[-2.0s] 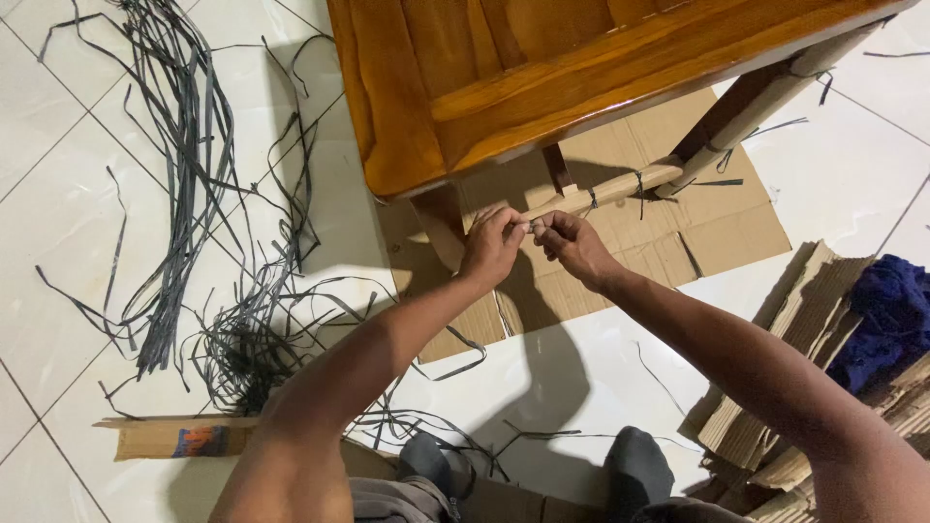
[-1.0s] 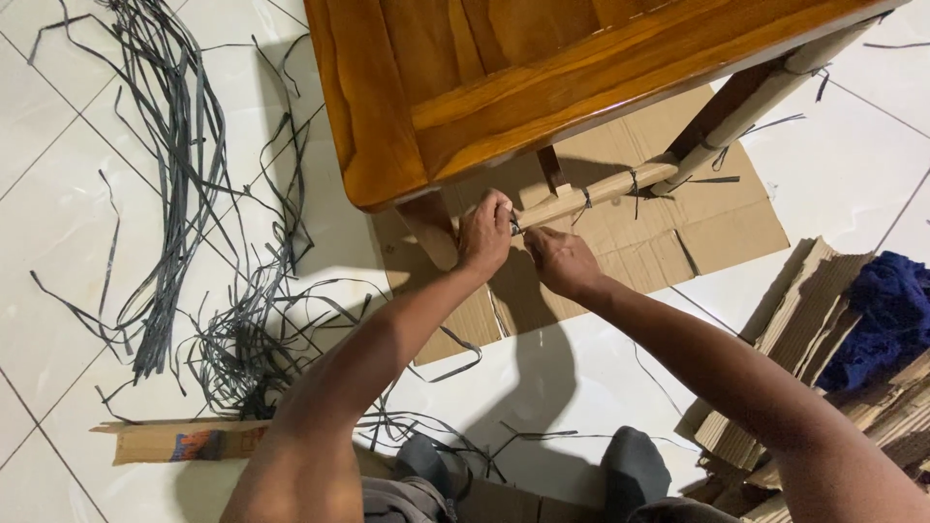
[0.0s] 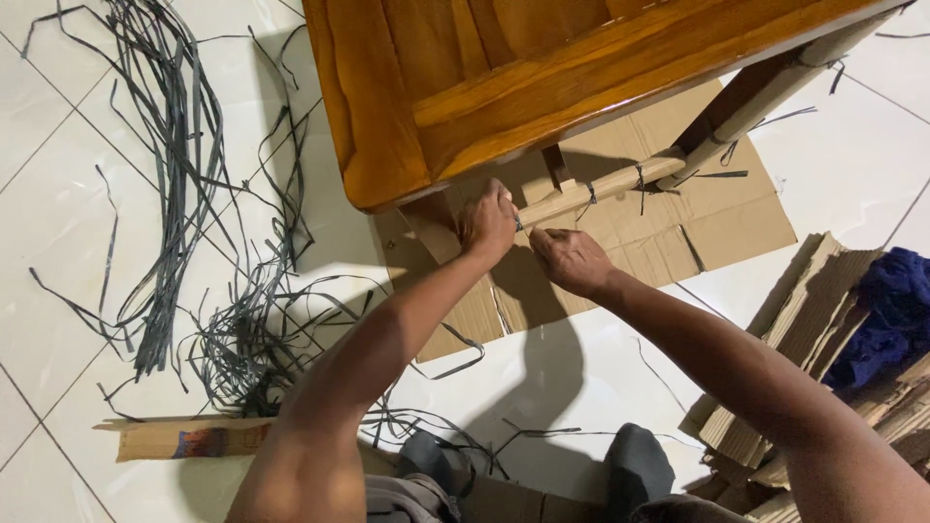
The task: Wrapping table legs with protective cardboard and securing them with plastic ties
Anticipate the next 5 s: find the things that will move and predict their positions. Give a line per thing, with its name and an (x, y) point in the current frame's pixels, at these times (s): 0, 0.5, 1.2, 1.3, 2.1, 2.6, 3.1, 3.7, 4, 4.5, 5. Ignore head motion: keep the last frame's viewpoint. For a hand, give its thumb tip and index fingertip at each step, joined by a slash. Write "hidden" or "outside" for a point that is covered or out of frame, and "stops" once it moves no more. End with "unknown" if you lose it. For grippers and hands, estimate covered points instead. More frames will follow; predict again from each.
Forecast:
black plastic tie: (520, 222) (511, 221) (507, 222) (508, 222) (495, 221) (497, 223) (492, 221) (500, 220) stops
left hand: (504, 197)/(507, 200) (495, 197)/(502, 197) (508, 205)/(512, 212) (506, 207)/(509, 214) (509, 220)/(517, 211) (511, 222)/(511, 220) stops
right hand: (537, 246)/(543, 250) (540, 239)/(537, 236) (529, 216)/(533, 226) (525, 217)/(524, 224) (523, 220)/(520, 220) (521, 219)/(531, 220) (521, 222)/(522, 218) stops

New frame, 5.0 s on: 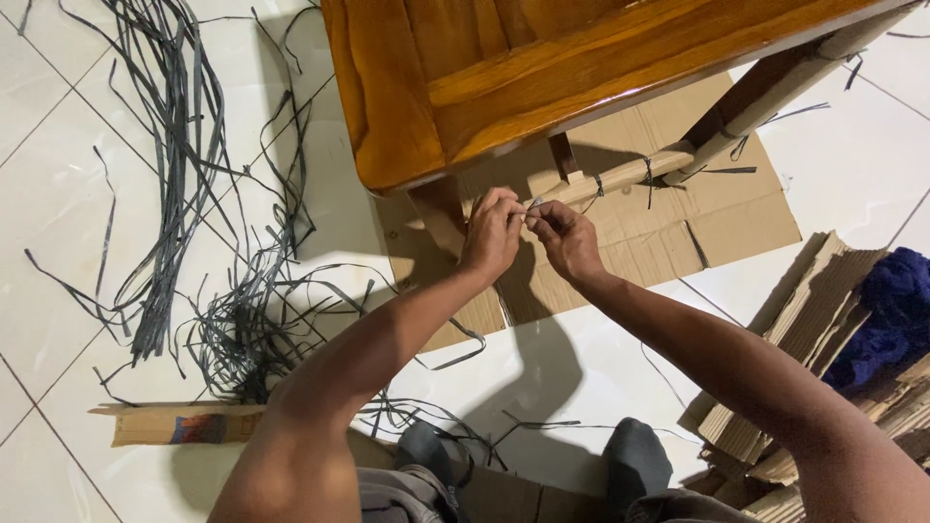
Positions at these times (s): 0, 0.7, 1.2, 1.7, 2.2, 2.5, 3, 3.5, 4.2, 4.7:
varnished wooden table: (570, 61) (570, 61) (570, 61) (570, 61) (596, 38) (605, 34) (615, 26) (600, 26) (625, 56) (619, 70)
left hand: (520, 217)/(523, 215) (517, 217)/(519, 214) (521, 214)/(521, 212) (501, 231)/(515, 220) (433, 211)/(420, 210) (432, 191)/(436, 175) (474, 191)/(469, 157) (524, 162)/(538, 144) (577, 207)/(608, 188) (624, 268)/(633, 239)
right hand: (525, 223)/(527, 218) (536, 232)/(541, 236) (534, 252)/(537, 253) (548, 248)/(546, 248) (707, 120)/(723, 71) (640, 122)/(678, 61) (684, 76)/(674, 52) (806, 14)/outside (866, 36)/(811, 5) (902, 140)/(821, 155)

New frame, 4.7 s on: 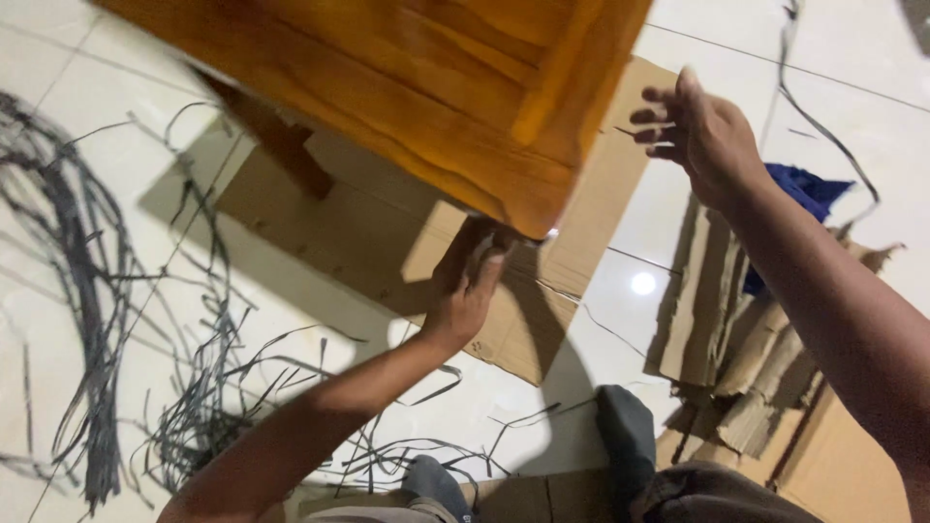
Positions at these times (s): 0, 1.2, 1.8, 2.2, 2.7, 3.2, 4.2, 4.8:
varnished wooden table: (421, 80) (455, 119) stops
corrugated cardboard strip: (700, 298) (726, 277) (640, 269) (583, 304) (512, 297) (484, 253) stops
left hand: (499, 257)/(503, 226) (559, 342)/(555, 344) (601, 323)/(588, 276) (594, 365)/(587, 334) (541, 326)/(519, 307) (481, 269)/(470, 269) (481, 282)/(461, 254) (453, 291)/(444, 276)
right hand: (686, 76)/(642, 100) (703, 302)/(707, 297) (661, 341)/(647, 332) (607, 367)/(608, 369) (550, 305)/(537, 300) (529, 252)/(521, 247) (533, 254)/(523, 234) (531, 320)/(527, 324)

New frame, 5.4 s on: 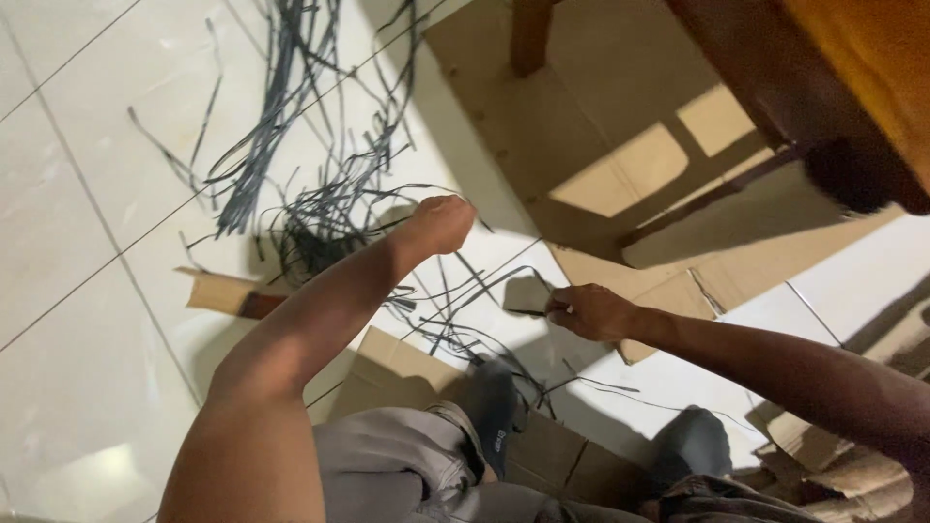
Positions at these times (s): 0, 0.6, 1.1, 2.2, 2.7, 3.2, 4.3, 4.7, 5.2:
corrugated cardboard strip: (734, 218) (734, 218) (734, 218) (734, 218) (706, 216) (706, 204) (723, 199) (717, 205) (723, 194)
black plastic tie: (535, 276) (478, 279) (524, 241) (668, 230) (832, 256) (907, 215) (920, 184) (907, 188) (897, 177)
thin black plastic tie: hidden (457, 239) (495, 250) (634, 214) hidden hidden hidden hidden hidden
left hand: (457, 227)/(454, 232) (454, 287)/(456, 260) (502, 216)/(504, 208) (628, 185)/(620, 184) (687, 259)/(725, 248) (754, 235)/(730, 155) (726, 237)/(739, 156) (704, 239)/(724, 151) (717, 245)/(719, 147)
right hand: (553, 316)/(557, 315) (529, 298)/(526, 297) (545, 256)/(545, 261) (656, 261)/(650, 274) (778, 268)/(770, 293) (823, 234)/(804, 233) (744, 225)/(769, 229) (720, 211)/(761, 209) (719, 208)/(751, 229)

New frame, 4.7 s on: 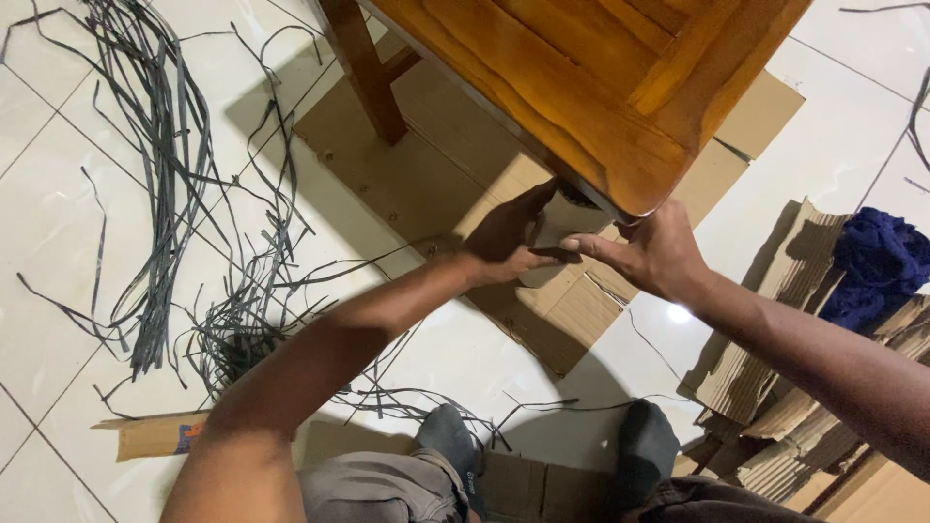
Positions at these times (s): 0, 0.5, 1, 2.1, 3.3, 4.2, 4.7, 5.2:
black plastic tie: (625, 224) (616, 222) (619, 218) (543, 176) (642, 222) (599, 297) (606, 287) (617, 283)
thin black plastic tie: hidden hidden hidden hidden hidden (584, 284) (584, 286) (560, 283)
left hand: (572, 257)/(564, 176) (583, 260)/(557, 175) (578, 258)/(559, 178) (528, 180)/(528, 172) (498, 197)/(492, 202) (588, 308)/(588, 316) (587, 301)/(586, 313) (572, 282)/(569, 308)
right hand: (565, 236)/(600, 224) (564, 233)/(598, 243) (576, 231)/(589, 185) (563, 227)/(593, 215) (650, 210)/(646, 233) (606, 312)/(602, 309) (603, 296)/(604, 300) (648, 271)/(648, 274)

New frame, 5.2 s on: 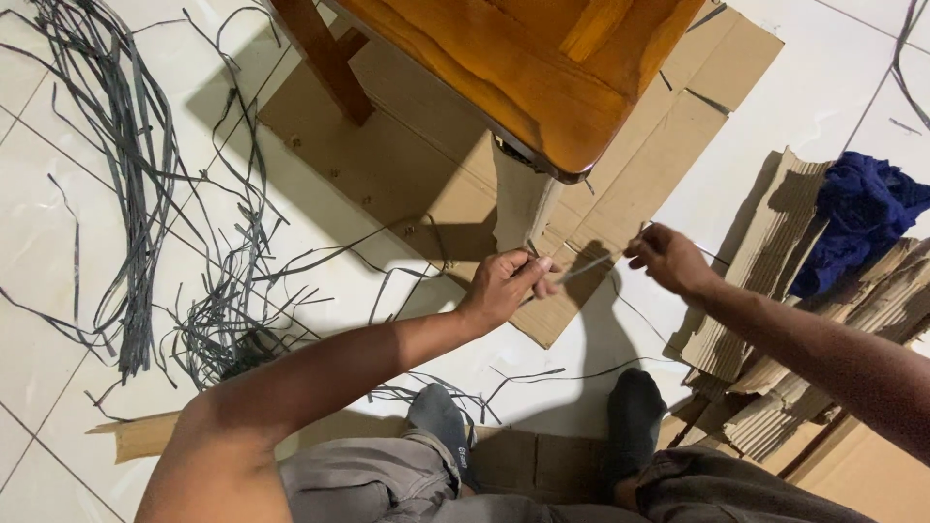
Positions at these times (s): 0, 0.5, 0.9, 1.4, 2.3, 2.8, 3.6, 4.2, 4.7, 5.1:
corrugated cardboard strip: (523, 200) (523, 200) (523, 200) (523, 200) (523, 200) (531, 182) (527, 181) (529, 188) (549, 193) (546, 189)
black plastic tie: (603, 259) (675, 191) (732, 177) (635, 221) (645, 212) (595, 178) (586, 183) (597, 190) (604, 195) (628, 213)
thin black plastic tie: (538, 261) (520, 305) (501, 334) (544, 270) (528, 270) stops
left hand: (550, 260)/(550, 287) (500, 340)/(499, 343) (484, 349)/(485, 358) (544, 283)/(554, 264) (514, 241)/(504, 230) (547, 239)/(571, 207) (541, 226)/(533, 189) (577, 224)/(538, 148) (547, 239)/(580, 227) (561, 231)/(581, 224)
right hand: (633, 244)/(634, 246) (737, 148)/(738, 151) (750, 87)/(755, 96) (590, 191)/(591, 192) (636, 200)/(628, 211) (594, 149)/(589, 174) (515, 208)/(532, 159) (544, 214)/(540, 156) (627, 140)/(616, 171) (627, 113)/(621, 149)

